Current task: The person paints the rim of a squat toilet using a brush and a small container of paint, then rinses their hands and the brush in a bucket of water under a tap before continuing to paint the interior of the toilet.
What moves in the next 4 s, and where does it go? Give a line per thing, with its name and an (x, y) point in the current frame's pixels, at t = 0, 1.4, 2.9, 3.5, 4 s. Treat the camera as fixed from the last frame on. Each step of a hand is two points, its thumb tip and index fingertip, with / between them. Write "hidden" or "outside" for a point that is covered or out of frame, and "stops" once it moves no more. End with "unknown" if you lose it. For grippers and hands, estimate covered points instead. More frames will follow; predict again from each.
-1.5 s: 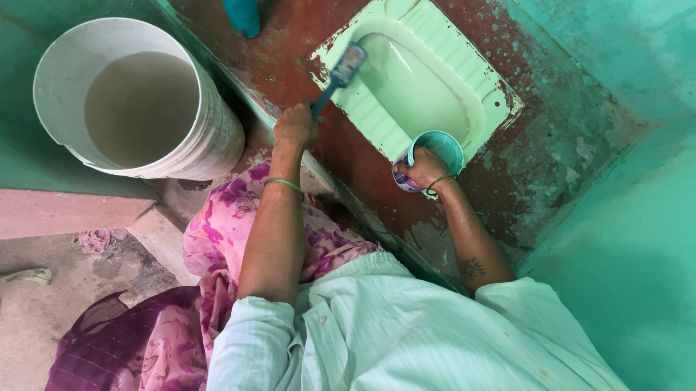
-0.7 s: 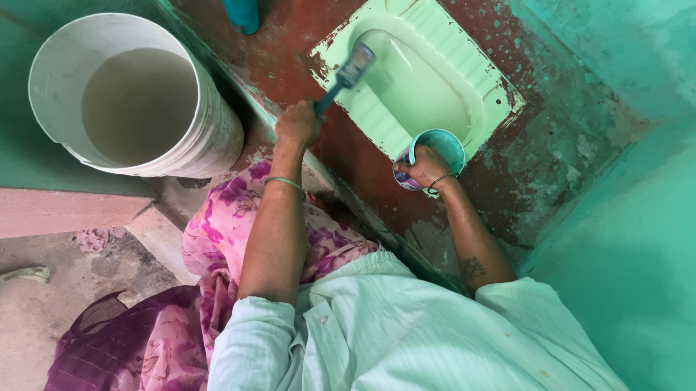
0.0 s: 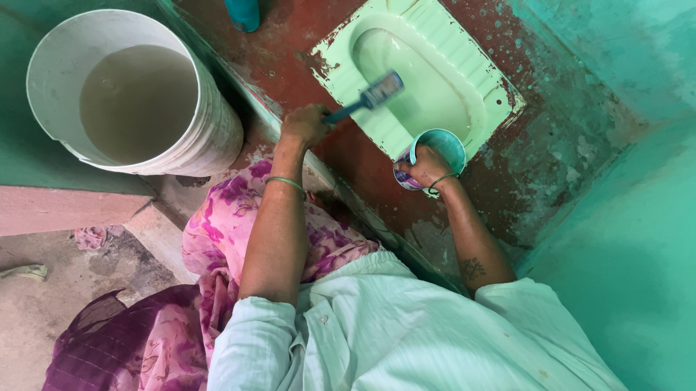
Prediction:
blue long-handled brush: (363, 102) (384, 136) (360, 109) (317, 85) (371, 125)
left hand: (333, 126)/(330, 113) (339, 148)/(345, 138) (332, 139)/(327, 126) (310, 129)/(298, 119) (332, 152)/(330, 146)

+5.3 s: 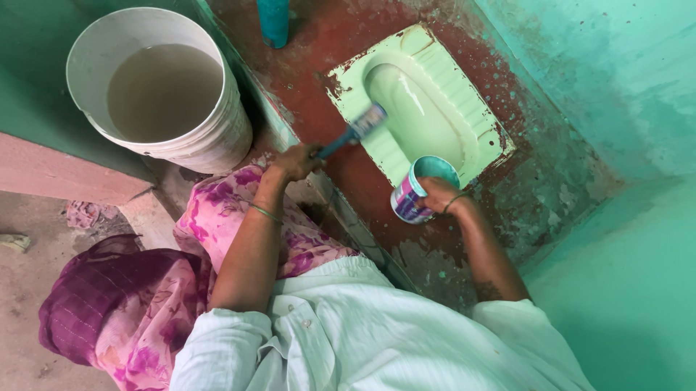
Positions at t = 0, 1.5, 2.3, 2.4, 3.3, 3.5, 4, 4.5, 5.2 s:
blue long-handled brush: (351, 135) (382, 161) (383, 157) (375, 136) (350, 105) (333, 97) (369, 125) (379, 145) (363, 121)
left hand: (321, 164)/(321, 150) (346, 176)/(350, 164) (346, 170)/(348, 158) (342, 158)/(341, 144) (329, 138)/(321, 128) (323, 137)/(316, 127) (337, 148)/(333, 140) (342, 162)/(344, 154) (335, 148)/(330, 142)
right hand: (420, 204)/(412, 188) (394, 196)/(402, 187) (388, 197)/(395, 191) stops

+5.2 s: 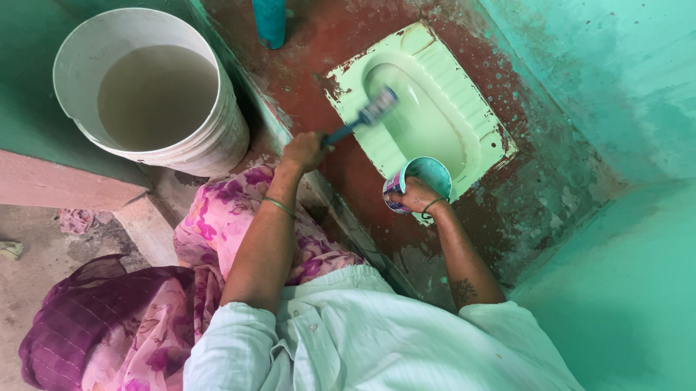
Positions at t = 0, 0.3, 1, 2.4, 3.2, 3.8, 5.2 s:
blue long-handled brush: (361, 119) (379, 147) (385, 149) (375, 145) (380, 142) (345, 103) (336, 97)
left hand: (333, 148)/(328, 141) (337, 160)/(336, 149) (344, 167)/(347, 152) (337, 163)/(338, 151) (342, 163)/(343, 151) (325, 141)/(317, 136) (319, 133)/(308, 132)

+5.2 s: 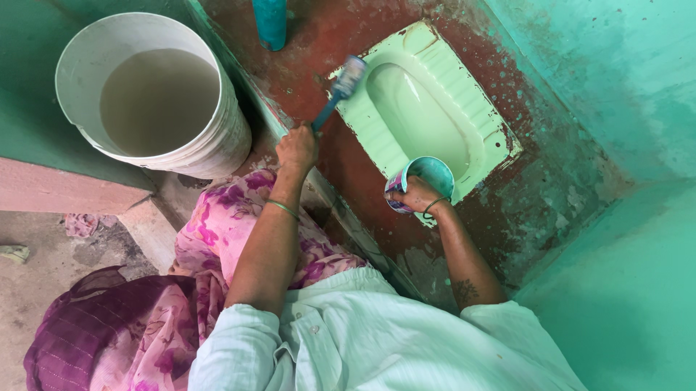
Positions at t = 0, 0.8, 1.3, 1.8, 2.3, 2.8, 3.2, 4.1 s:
blue long-handled brush: (336, 97) (330, 94) (380, 147) (361, 121) (327, 93) (382, 150) (328, 94) (365, 133)
left hand: (320, 133)/(308, 132) (317, 131)/(307, 129) (336, 160)/(335, 149) (330, 149)/(322, 144) (312, 132)/(305, 127) (337, 160)/(338, 153) (317, 136)/(308, 134) (328, 154)/(326, 146)

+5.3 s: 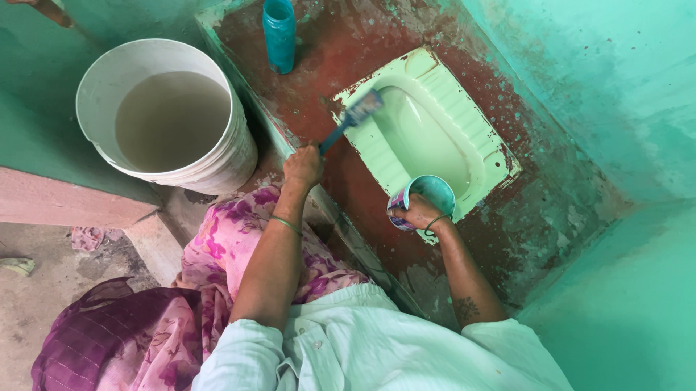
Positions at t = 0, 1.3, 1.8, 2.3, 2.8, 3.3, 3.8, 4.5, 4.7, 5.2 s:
blue long-handled brush: (348, 121) (386, 172) (359, 131) (347, 119) (386, 169) (340, 117) (362, 131) (373, 148) (330, 110) (380, 159)
left hand: (323, 160)/(316, 149) (346, 178)/(345, 174) (334, 158)/(327, 153) (328, 151)/(321, 145) (346, 177)/(349, 169) (323, 149)/(316, 143) (332, 156)/(328, 148) (336, 164)/(337, 155) (320, 145)/(312, 140) (342, 171)/(342, 161)

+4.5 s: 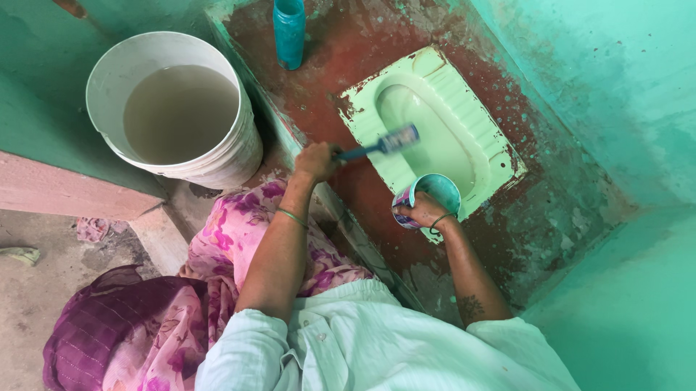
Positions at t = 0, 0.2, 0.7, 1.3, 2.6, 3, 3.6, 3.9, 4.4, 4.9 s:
blue long-handled brush: (377, 147) (336, 109) (385, 158) (376, 145) (334, 105) (387, 169) (370, 140) (377, 158) (376, 153) (348, 115)
left hand: (340, 163)/(341, 154) (325, 143)/(317, 138) (346, 170)/(347, 160) (346, 165)/(343, 153) (324, 141)/(314, 138) (346, 176)/(348, 165) (336, 162)/(335, 154) (335, 167)/(335, 158) (337, 171)/(338, 160) (325, 147)/(319, 141)

